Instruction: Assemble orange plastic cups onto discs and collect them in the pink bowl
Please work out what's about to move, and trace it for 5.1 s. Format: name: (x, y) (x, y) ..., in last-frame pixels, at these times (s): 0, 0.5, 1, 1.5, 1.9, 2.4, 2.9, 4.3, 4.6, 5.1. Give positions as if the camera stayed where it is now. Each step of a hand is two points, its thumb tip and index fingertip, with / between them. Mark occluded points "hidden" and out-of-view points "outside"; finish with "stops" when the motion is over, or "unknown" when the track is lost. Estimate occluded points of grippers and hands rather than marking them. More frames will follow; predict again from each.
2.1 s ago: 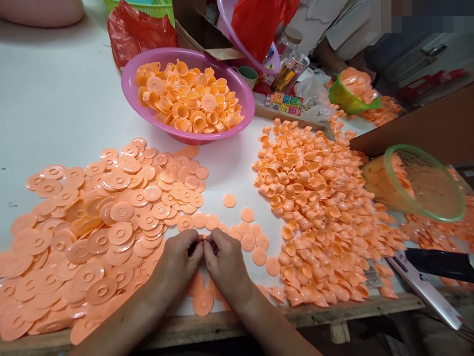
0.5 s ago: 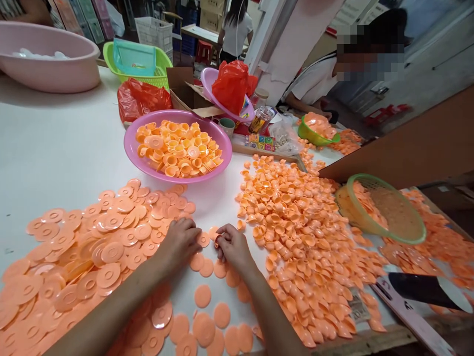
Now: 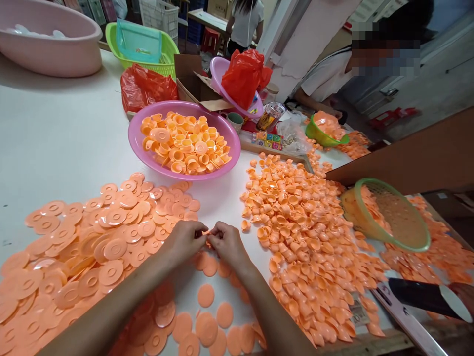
small orange cup: hidden hidden (247, 220) (229, 234) (225, 232) (206, 240) (199, 239) hidden hidden hidden
left hand: (203, 237)/(207, 242) (203, 238)/(204, 242) (180, 178)/(179, 181) (194, 229)/(199, 230) (201, 241)/(203, 240) (198, 244)/(202, 245) (195, 241)/(193, 249) (185, 216)/(189, 215) (183, 242)/(189, 243) (190, 253)/(194, 256)
right hand: (212, 237)/(212, 240) (208, 235)/(209, 239) (249, 217)/(248, 219) (231, 231)/(229, 232) (226, 228)/(224, 230) (210, 238)/(212, 242) (203, 242)/(204, 247) (242, 231)/(238, 233) (243, 231)/(238, 235) (260, 229)/(257, 223)

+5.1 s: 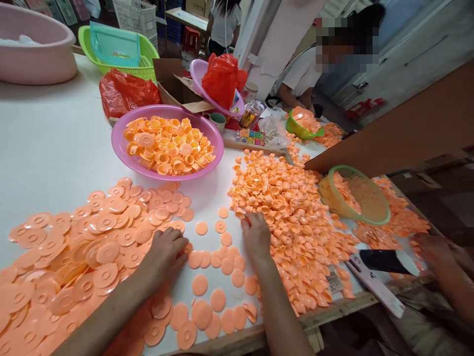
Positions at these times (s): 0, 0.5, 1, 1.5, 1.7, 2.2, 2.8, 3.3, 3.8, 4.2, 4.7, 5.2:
small orange cup: (241, 214) (235, 216) (199, 241) (193, 240) (194, 237) (191, 240) (188, 247) (179, 215) hidden hidden hidden hidden
small orange disc: (187, 248) (188, 238) (191, 241) (190, 242) (192, 239) (190, 243) (186, 250) (178, 217) hidden hidden hidden hidden
small orange cup: hidden hidden (239, 228) (239, 228) (239, 228) (239, 228) (237, 231) (224, 234) (221, 234) (202, 242) (196, 238) (195, 239)
small orange disc: hidden hidden hidden hidden hidden hidden hidden (181, 233) (181, 232) (196, 241) stops
left hand: (182, 248)/(186, 251) (184, 242)/(187, 239) (179, 249)/(185, 250) (183, 241)/(185, 250) (188, 238)/(190, 243) (189, 237)/(189, 244) (188, 244)/(186, 246) (178, 212)/(177, 210) (175, 231)/(180, 230) (189, 242)/(191, 246) (190, 240)/(192, 246) (195, 238)/(194, 241)
right hand: (246, 219)/(243, 215) (236, 214)/(231, 213) (202, 236)/(202, 239) (199, 239)/(200, 242) (200, 238)/(200, 242) (199, 236)/(195, 240) (242, 228)/(236, 226) (228, 231)/(224, 231) (225, 233)/(223, 231) (205, 239)/(205, 242) (203, 239)/(204, 243) (202, 239)/(201, 243)

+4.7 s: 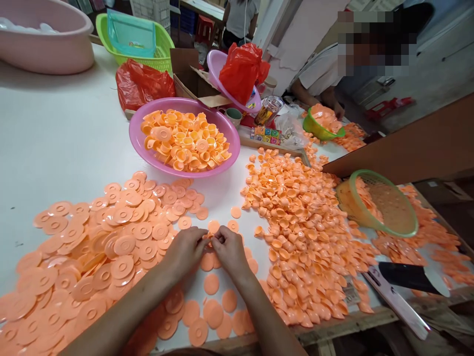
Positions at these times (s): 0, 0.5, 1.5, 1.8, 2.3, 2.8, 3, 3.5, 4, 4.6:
small orange cup: (259, 231) (259, 231) (259, 234) (228, 234) (203, 236) (200, 231) (200, 231) (187, 232) hidden hidden
small orange cup: hidden hidden hidden hidden hidden hidden hidden hidden (242, 214) (210, 227)
left hand: (202, 239)/(205, 246) (207, 238)/(206, 240) (188, 221)/(193, 219) (193, 236)/(196, 240) (196, 237)/(200, 240) (198, 232)/(196, 241) (198, 232)/(195, 241) (186, 231)/(187, 233) (176, 147)/(173, 139) (197, 230)/(200, 230)
right hand: (215, 239)/(217, 244) (214, 239)/(213, 243) (263, 231)/(259, 229) (231, 231)/(230, 233) (207, 233)/(207, 237) (206, 232)/(205, 237) (206, 233)/(204, 237) (205, 219)/(199, 215) (241, 217)/(237, 210) (215, 223)/(213, 225)

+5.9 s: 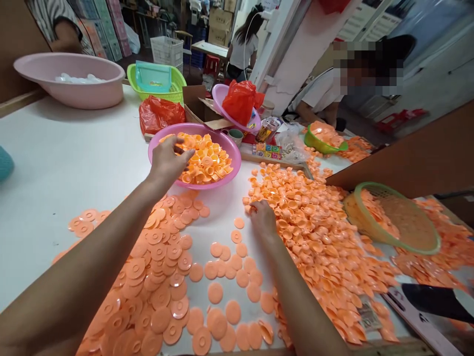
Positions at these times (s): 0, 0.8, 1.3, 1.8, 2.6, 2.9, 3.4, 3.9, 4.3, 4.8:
small orange cup: (250, 209) (236, 219) (217, 244) (209, 239) (207, 234) (206, 236) hidden hidden hidden hidden
small orange cup: hidden hidden (240, 225) (240, 225) (240, 225) (240, 225) (240, 224) (227, 222) (206, 228) (206, 222)
small orange disc: hidden hidden hidden hidden hidden hidden (208, 223) (208, 235) (203, 229) (204, 223)
left hand: (192, 158)/(190, 153) (204, 220)/(209, 219) (194, 240)/(197, 235) (202, 244)/(203, 244) (204, 238)/(206, 242) (202, 238)/(205, 242) (204, 191)/(208, 191) (206, 236)/(212, 230) (201, 231)/(206, 231) (203, 225)/(203, 229)
right hand: (255, 208)/(249, 205) (239, 218)/(239, 218) (221, 242)/(217, 240) (214, 237)/(214, 238) (212, 238)/(210, 240) (215, 235)/(212, 239) (246, 222)/(243, 224) (232, 218)/(227, 218) (211, 227)/(208, 229) (209, 225)/(207, 230)

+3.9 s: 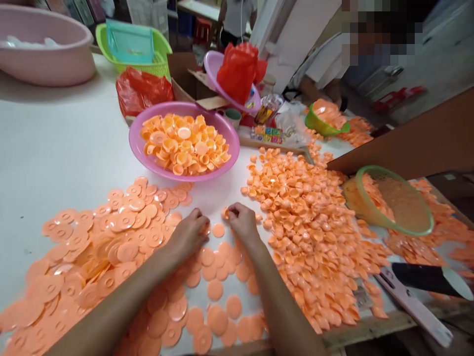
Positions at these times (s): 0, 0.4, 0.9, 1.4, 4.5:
pink bowl of orange cups: (184, 141) (184, 141) (184, 141) (184, 141) (229, 172)
small orange cup: (226, 214) (203, 222) (203, 214) hidden hidden
small orange disc: (206, 228) (200, 222) (201, 216) hidden hidden
left hand: (204, 230)/(210, 223) (198, 224)/(203, 224) (200, 218)/(200, 222) (163, 133)/(163, 132) (183, 103)/(181, 101)
right hand: (231, 209)/(226, 210) (209, 220)/(205, 223) (207, 218)/(204, 223) (241, 206)/(235, 202) (261, 196)/(258, 194)

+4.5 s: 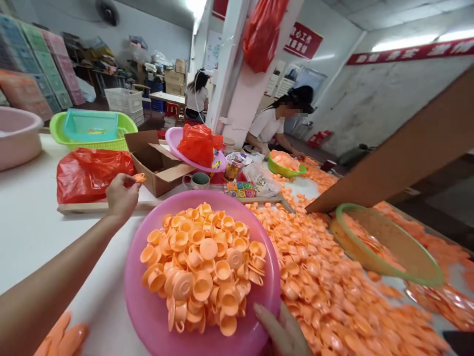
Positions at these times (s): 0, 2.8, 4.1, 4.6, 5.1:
pink bowl of orange cups: (202, 274) hidden (462, 220) stops
left hand: (141, 183)/(139, 182) outside/(175, 353) outside outside unknown
right hand: (255, 306)/(250, 292) outside outside outside unknown

